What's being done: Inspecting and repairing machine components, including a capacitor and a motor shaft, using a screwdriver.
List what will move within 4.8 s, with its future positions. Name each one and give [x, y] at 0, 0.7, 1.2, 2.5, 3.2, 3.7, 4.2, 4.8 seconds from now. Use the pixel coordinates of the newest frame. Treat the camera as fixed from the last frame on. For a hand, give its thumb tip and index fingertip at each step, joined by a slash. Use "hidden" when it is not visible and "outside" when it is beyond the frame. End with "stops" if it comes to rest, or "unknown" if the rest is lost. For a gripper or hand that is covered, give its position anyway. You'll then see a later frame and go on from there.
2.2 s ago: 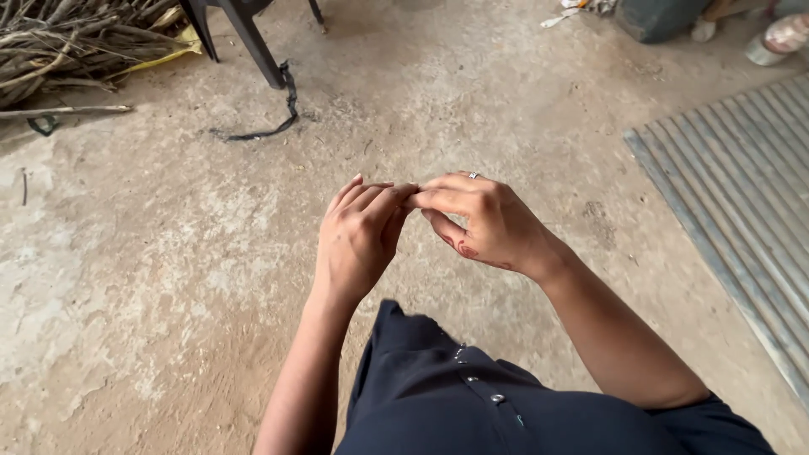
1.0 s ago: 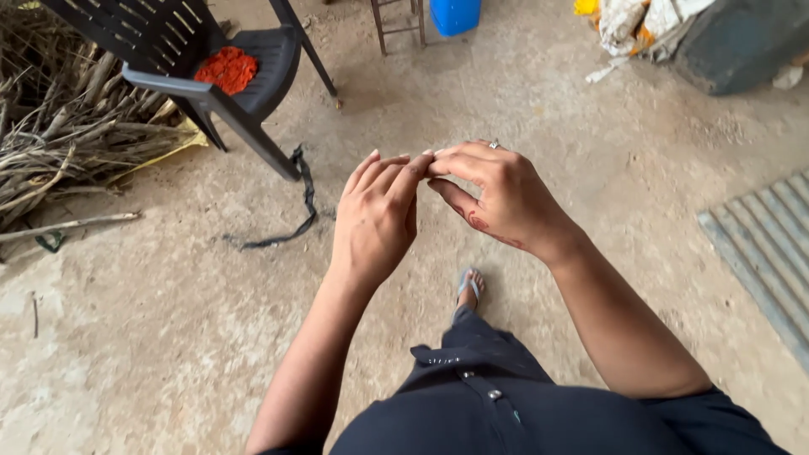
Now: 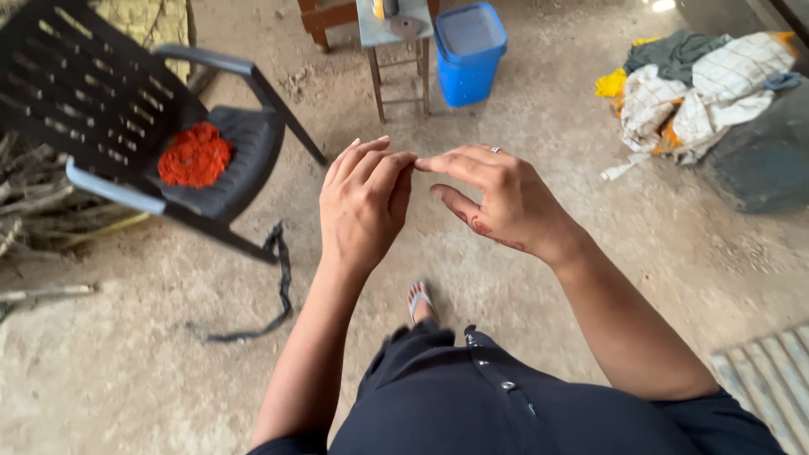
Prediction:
brown sanding disc with yellow-green label: [406, 25] [406, 25] [406, 25] [406, 25] [406, 25] [407, 41] [409, 32] outside
left hand: [406, 167]/[407, 158] outside outside outside [405, 44]/[398, 30] [405, 56]/[398, 43] [406, 46]/[402, 30] outside
right hand: [435, 196]/[423, 164] outside outside outside [411, 42]/[401, 23] [409, 54]/[401, 35] [411, 42]/[408, 32] outside

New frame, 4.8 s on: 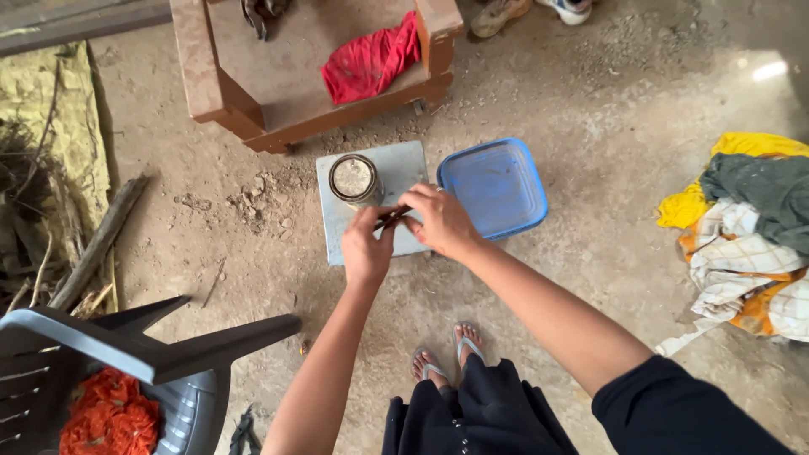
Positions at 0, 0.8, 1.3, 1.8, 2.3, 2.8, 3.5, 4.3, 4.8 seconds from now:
brown sanding disc with yellow-green label: [392, 217] [379, 303] [374, 360] [372, 388] [400, 399] [385, 387] [417, 381] [707, 202] [783, 187]
left hand: [394, 220]/[390, 208] [346, 286]/[354, 250] [294, 292]/[371, 264] [318, 289]/[378, 260] [320, 294]/[397, 271] [330, 286]/[377, 265] [326, 274]/[392, 262] [587, 166]/[589, 160] [680, 126]/[659, 137]
right hand: [406, 219]/[404, 205] [399, 286]/[391, 251] [377, 359]/[362, 326] [377, 443]/[373, 372] [399, 389]/[384, 331] [388, 388]/[376, 332] [412, 393]/[406, 329] [717, 150]/[654, 131] [743, 207]/[695, 160]

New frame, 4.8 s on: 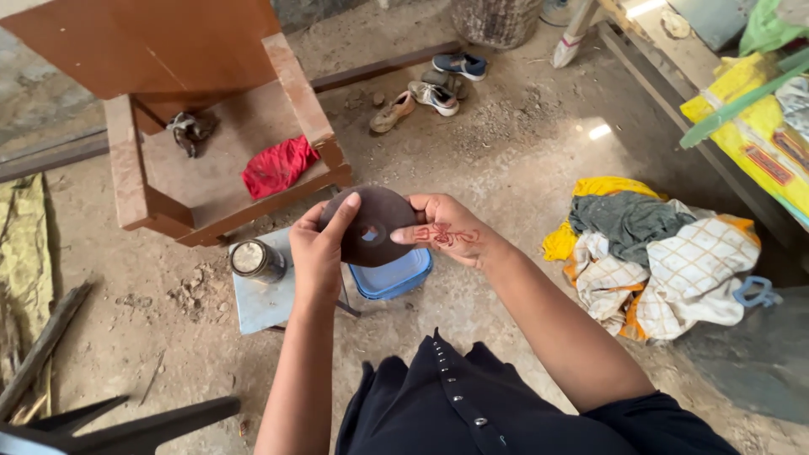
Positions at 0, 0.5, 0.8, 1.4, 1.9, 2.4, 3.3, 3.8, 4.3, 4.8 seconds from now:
brown sanding disc with yellow-green label: [369, 227] [364, 179] [385, 196] [524, 385] outside outside outside hidden hidden hidden
left hand: [351, 201]/[355, 207] [343, 161]/[356, 159] [377, 174]/[382, 180] [525, 340]/[537, 343] outside outside outside unknown
right hand: [395, 239]/[380, 216] [379, 207]/[375, 177] [400, 206]/[407, 187] [533, 416]/[571, 386] outside outside unknown

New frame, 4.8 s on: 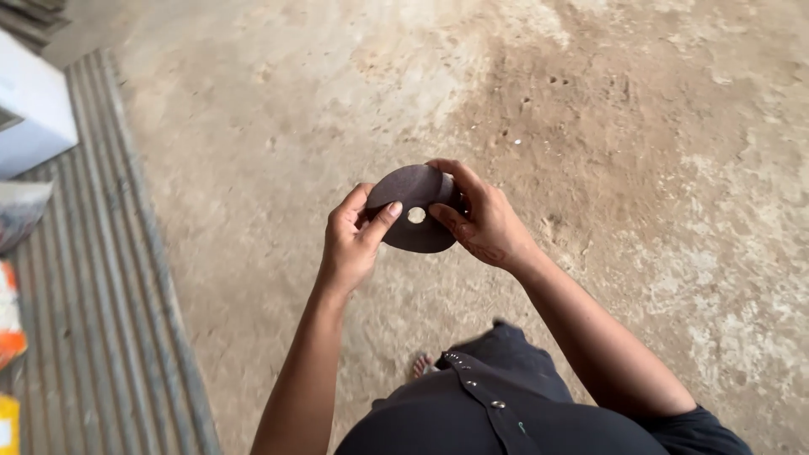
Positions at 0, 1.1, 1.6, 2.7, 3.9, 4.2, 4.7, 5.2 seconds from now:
brown sanding disc with yellow-green label: [416, 210] outside outside outside outside outside outside outside
left hand: [399, 203]/[399, 195] outside outside outside outside outside outside outside
right hand: [432, 210]/[432, 167] outside outside outside outside outside outside outside

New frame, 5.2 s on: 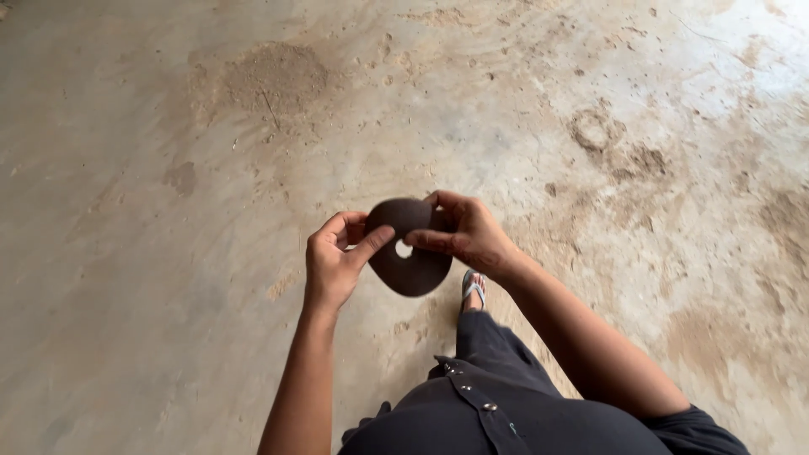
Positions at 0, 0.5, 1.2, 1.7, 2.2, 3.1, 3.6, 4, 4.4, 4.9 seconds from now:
brown sanding disc with yellow-green label: [407, 246] [430, 71] outside outside outside outside outside outside outside outside
left hand: [387, 229]/[377, 222] [394, 76]/[404, 81] outside outside outside outside outside outside outside outside
right hand: [413, 236]/[416, 219] [449, 25]/[434, 47] outside outside outside outside outside outside outside outside

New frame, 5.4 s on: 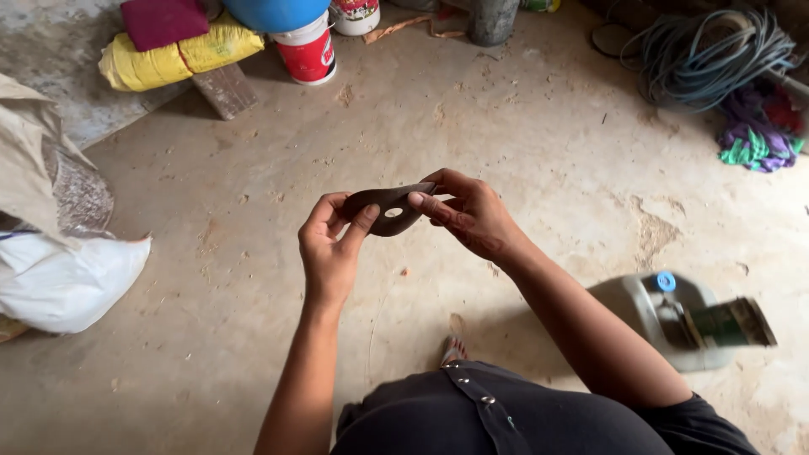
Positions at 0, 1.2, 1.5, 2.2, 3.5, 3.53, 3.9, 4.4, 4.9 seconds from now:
brown sanding disc with yellow-green label: [391, 209] outside outside outside outside outside outside outside outside
left hand: [373, 208]/[364, 202] outside outside outside outside outside outside outside outside
right hand: [414, 196]/[417, 197] outside outside outside outside outside outside outside outside

